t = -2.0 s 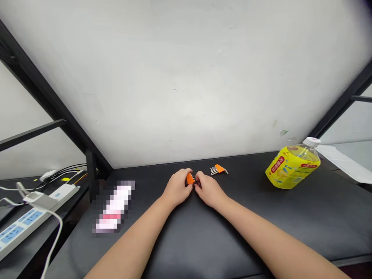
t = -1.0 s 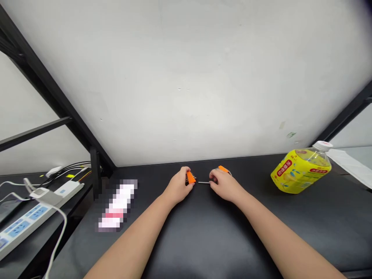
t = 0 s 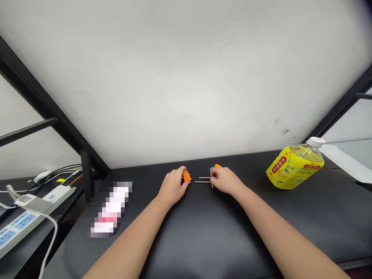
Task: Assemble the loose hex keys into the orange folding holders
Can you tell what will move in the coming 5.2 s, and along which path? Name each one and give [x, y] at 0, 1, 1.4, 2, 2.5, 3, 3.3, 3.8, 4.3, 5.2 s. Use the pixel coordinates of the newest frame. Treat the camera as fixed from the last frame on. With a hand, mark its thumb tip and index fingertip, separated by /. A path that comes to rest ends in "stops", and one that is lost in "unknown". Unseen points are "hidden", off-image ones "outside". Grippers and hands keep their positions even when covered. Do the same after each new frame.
orange hex key holder: [187, 176] [189, 178] [189, 177] [194, 179] [190, 179] [191, 179] [196, 182] [196, 182] [192, 180] [195, 181]
large silver hex key: [205, 177] [200, 185] hidden hidden hidden hidden hidden hidden hidden hidden
medium silver hex key: hidden [199, 175] [202, 183] hidden hidden hidden hidden hidden hidden hidden
medium silver hex key: hidden hidden hidden hidden [205, 178] [201, 186] hidden hidden hidden hidden
left hand: [187, 181]/[187, 170] [191, 183]/[191, 171] [190, 183]/[189, 170] [196, 185]/[195, 173] [190, 184]/[191, 172] [193, 185]/[192, 171] [199, 188]/[198, 175] [198, 187]/[198, 176] [193, 186]/[194, 174] [196, 187]/[197, 174]
right hand: [214, 179]/[213, 180] [208, 179]/[204, 176] [208, 187]/[209, 187] [201, 180]/[199, 182] [214, 181]/[209, 179] [209, 188]/[208, 188] [202, 181]/[201, 182] [203, 180]/[200, 180] [213, 176]/[209, 176] [206, 178]/[202, 176]

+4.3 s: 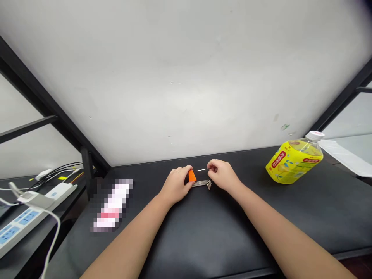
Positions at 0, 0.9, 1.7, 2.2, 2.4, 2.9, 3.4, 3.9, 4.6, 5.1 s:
orange hex key holder: [192, 176] [195, 177] [192, 175] [193, 175] [194, 177] [193, 177] [190, 174] [186, 170] [188, 171] [195, 178]
largest silver hex key: [201, 186] [201, 186] [201, 186] [201, 186] [201, 186] [201, 186] [201, 186] [195, 188] [199, 172] [198, 181]
small silver hex key: hidden hidden [202, 171] [202, 181] hidden hidden hidden hidden hidden hidden
smallest silver hex key: hidden hidden hidden hidden hidden [198, 170] [203, 181] hidden hidden hidden
left hand: [193, 182]/[193, 170] [196, 183]/[196, 170] [193, 181]/[193, 170] [193, 182]/[193, 169] [195, 183]/[196, 170] [193, 183]/[196, 171] [192, 180]/[190, 167] [187, 176]/[188, 166] [191, 177]/[190, 165] [196, 182]/[197, 172]
right hand: [212, 172]/[209, 172] [205, 174]/[201, 172] [210, 175]/[206, 173] [211, 181]/[208, 184] [206, 176]/[203, 176] [206, 174]/[201, 172] [211, 181]/[210, 184] [207, 188]/[204, 189] [210, 172]/[206, 175] [198, 182]/[199, 179]

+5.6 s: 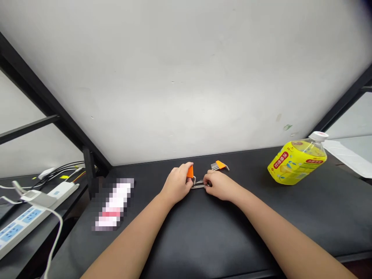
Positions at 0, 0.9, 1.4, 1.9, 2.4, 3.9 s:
left hand: [187, 179]/[193, 165] [188, 177]/[188, 165] [189, 177]/[189, 166] [195, 180]/[197, 171] stops
right hand: [209, 187]/[207, 188] [210, 181]/[209, 184] [207, 176]/[205, 178] [200, 178]/[202, 178] [197, 179]/[200, 180] [206, 180]/[206, 186]

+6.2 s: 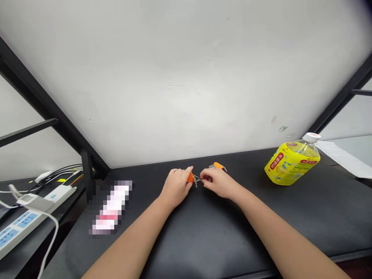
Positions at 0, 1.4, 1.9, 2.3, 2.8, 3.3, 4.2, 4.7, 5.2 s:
orange hex key holder: [191, 177] [186, 174] [184, 173] [184, 175] [187, 177] [187, 176] [192, 179] [188, 178] [192, 180]
slim silver hex key: hidden [199, 179] [195, 186] [195, 176] [195, 178] [195, 178] [195, 178] hidden hidden
small silver hex key: hidden hidden hidden hidden hidden hidden hidden [203, 184] [198, 178]
left hand: [189, 180]/[193, 168] [184, 179]/[188, 168] [182, 177]/[186, 168] [183, 179]/[186, 173] [186, 181]/[190, 172] [186, 181]/[190, 172] [190, 184]/[193, 179] [186, 183]/[190, 176] [190, 185]/[192, 181]
right hand: [206, 182]/[205, 184] [208, 181]/[206, 184] [203, 184]/[202, 186] [204, 184]/[203, 183] [201, 185]/[198, 181] [198, 182]/[198, 181] [197, 178]/[200, 181] [212, 186]/[210, 187] [206, 183]/[204, 184]

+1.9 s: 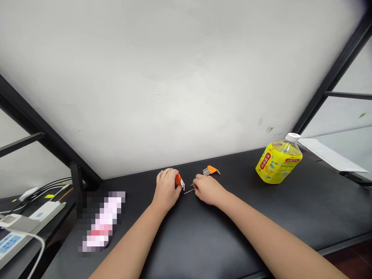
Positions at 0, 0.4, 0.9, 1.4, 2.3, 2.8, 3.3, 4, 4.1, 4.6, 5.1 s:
orange hex key holder: [178, 180] [178, 182] [182, 183] [182, 182] [186, 185] [183, 185] [186, 186] stops
slim silver hex key: [189, 191] [189, 182] [189, 184] [189, 184] [189, 184] hidden hidden hidden hidden hidden hidden
small silver hex key: hidden hidden hidden hidden hidden [198, 189] [192, 184] [193, 183] [190, 183] [190, 180] hidden
left hand: [176, 184]/[180, 174] [177, 185]/[180, 179] [181, 187]/[184, 178] [181, 187]/[184, 178] [185, 190]/[187, 185] [180, 189]/[184, 182] [184, 191]/[187, 186] [185, 190]/[188, 185] [185, 190]/[189, 183] [187, 190]/[192, 181] [189, 191]/[190, 180]
right hand: [197, 189]/[196, 191] [199, 189]/[197, 188] [195, 190]/[192, 186] [192, 188]/[192, 186] [191, 184]/[194, 187] [206, 191]/[205, 192] [200, 188]/[198, 189] [191, 181]/[195, 182] [189, 180]/[195, 180] [189, 176]/[196, 179] [188, 182]/[193, 182]

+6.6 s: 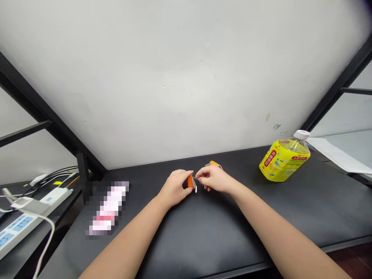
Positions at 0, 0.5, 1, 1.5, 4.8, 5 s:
orange hex key holder: [190, 181] [192, 181] [191, 179] [192, 180] [198, 177] [198, 178]
left hand: [190, 186]/[195, 173] [191, 187]/[198, 173] [193, 186]/[194, 168] [194, 185]/[193, 165] unknown
right hand: [203, 183]/[196, 181] [199, 178]/[198, 177] [195, 168]/[195, 173] [189, 173]/[196, 175] [202, 178]/[198, 172] [204, 177]/[200, 175]

